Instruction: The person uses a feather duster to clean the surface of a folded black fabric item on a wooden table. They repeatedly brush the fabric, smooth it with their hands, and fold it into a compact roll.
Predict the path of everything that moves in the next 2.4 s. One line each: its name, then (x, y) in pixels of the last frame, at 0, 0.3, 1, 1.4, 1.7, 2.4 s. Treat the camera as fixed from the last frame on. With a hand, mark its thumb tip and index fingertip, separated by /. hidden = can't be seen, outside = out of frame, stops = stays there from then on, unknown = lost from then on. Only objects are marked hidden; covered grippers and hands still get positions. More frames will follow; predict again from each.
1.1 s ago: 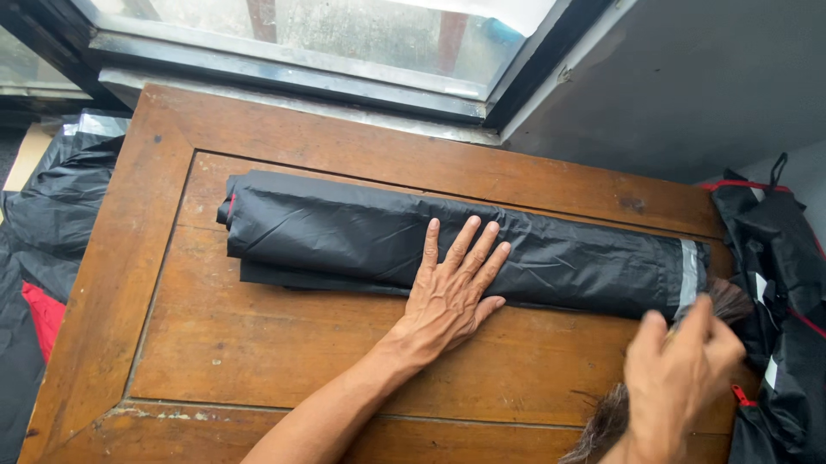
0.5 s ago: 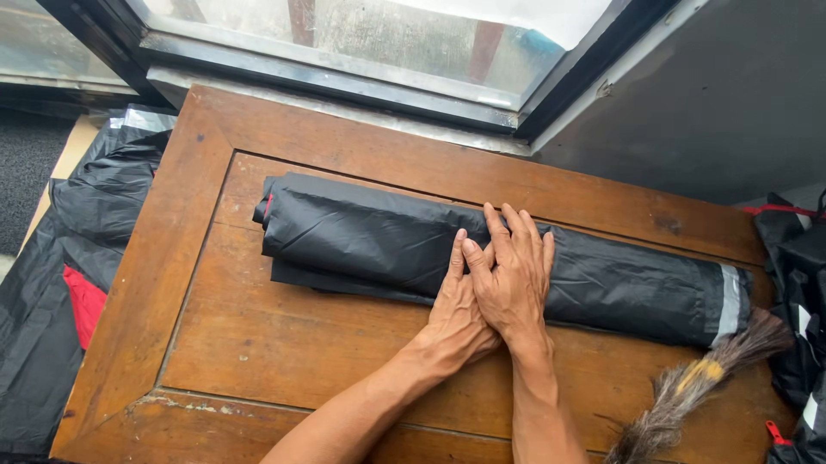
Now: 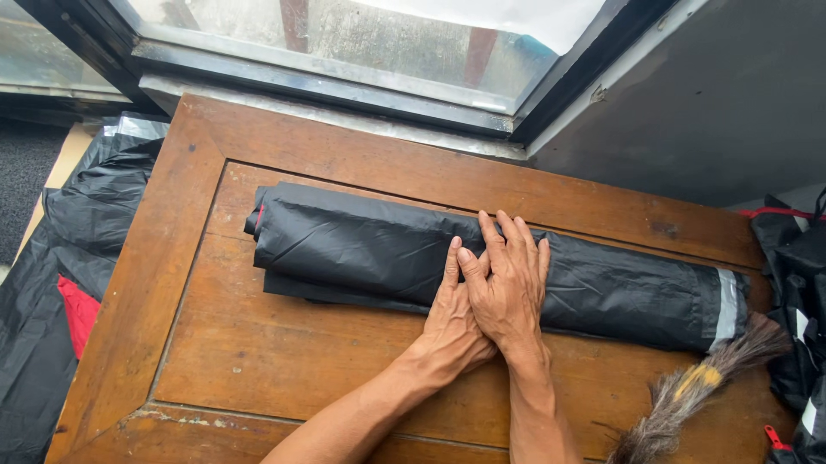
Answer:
rolled black fabric with reflective stripe: (496, 268) (496, 268) (500, 268) (500, 269) (490, 270) (456, 259)
left hand: (522, 306)/(533, 253) (521, 306)/(533, 253) (497, 291)/(503, 249) (541, 295)/(517, 223) (508, 288)/(479, 218) (400, 277)/(328, 188)
right hand: (464, 255)/(481, 215) (465, 254)/(482, 215) (514, 239)/(507, 209) (485, 260)/(494, 225) (465, 253)/(486, 220) (460, 244)/(481, 209)

